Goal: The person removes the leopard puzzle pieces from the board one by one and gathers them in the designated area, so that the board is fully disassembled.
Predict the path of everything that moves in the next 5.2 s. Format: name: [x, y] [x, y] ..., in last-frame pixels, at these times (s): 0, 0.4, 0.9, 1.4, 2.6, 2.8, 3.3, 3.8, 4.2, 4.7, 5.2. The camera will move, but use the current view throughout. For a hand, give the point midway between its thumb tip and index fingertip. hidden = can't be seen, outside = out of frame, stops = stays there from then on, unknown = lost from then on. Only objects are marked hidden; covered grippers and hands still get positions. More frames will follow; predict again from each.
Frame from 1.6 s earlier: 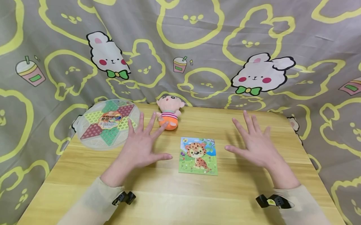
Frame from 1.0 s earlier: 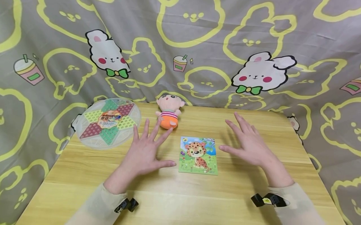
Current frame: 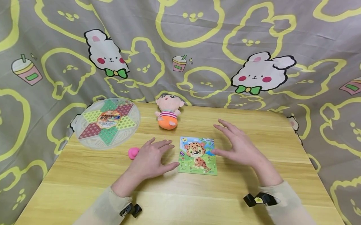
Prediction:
left hand: [177, 156] [182, 160] [188, 166] [192, 165] stops
right hand: [213, 139] [210, 139] [205, 140] [199, 142] [189, 144] [187, 144] stops

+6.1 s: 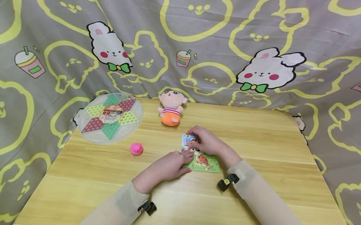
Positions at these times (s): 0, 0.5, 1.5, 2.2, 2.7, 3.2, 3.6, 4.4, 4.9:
puzzle piece with sky and leopard ear: [190, 139] [191, 139] [194, 139] [214, 137] [226, 137] [227, 141] stops
right hand: [188, 141] [189, 141] [195, 140] [215, 139] [228, 138] [230, 142] [229, 143] [229, 142] [228, 138]

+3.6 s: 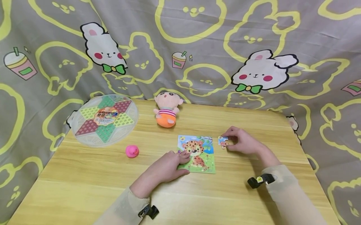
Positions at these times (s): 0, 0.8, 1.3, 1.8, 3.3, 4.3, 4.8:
right hand: [224, 143] [225, 143] [224, 138] [203, 141] [195, 144] stops

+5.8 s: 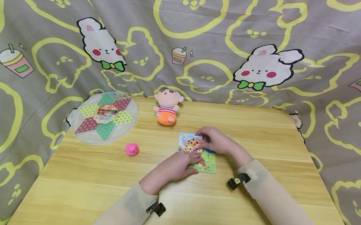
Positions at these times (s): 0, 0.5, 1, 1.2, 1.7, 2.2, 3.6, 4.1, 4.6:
puzzle piece with spotted leopard forehead: [197, 140] [197, 140] [197, 140] [199, 139] [209, 137] [227, 138] [242, 141] stops
right hand: [197, 142] [197, 142] [198, 141] [199, 141] [210, 139] [230, 140] [245, 142] [245, 142] [242, 138]

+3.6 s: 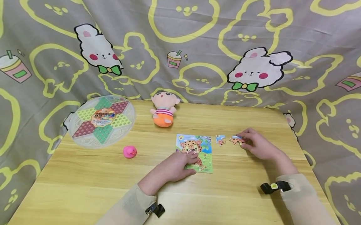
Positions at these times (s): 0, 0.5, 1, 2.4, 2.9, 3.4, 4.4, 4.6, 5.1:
left hand: [198, 167] [198, 166] [199, 167] [206, 168] stops
right hand: [240, 141] [240, 141] [237, 138] [203, 143] stops

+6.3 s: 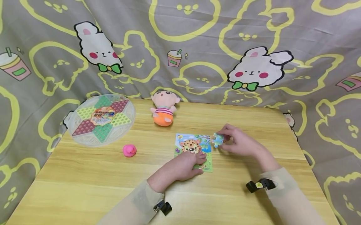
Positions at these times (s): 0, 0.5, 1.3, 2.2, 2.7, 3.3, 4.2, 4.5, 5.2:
blue-green puzzle piece: [218, 140] [232, 141] [250, 141] [255, 142] stops
left hand: [206, 167] [206, 167] [206, 167] [206, 167] [206, 167] [206, 168] [190, 169] [189, 170] [189, 174]
right hand: [219, 141] [233, 142] [252, 141] [257, 142] [257, 142] [250, 138] [216, 141] [202, 143] [186, 149]

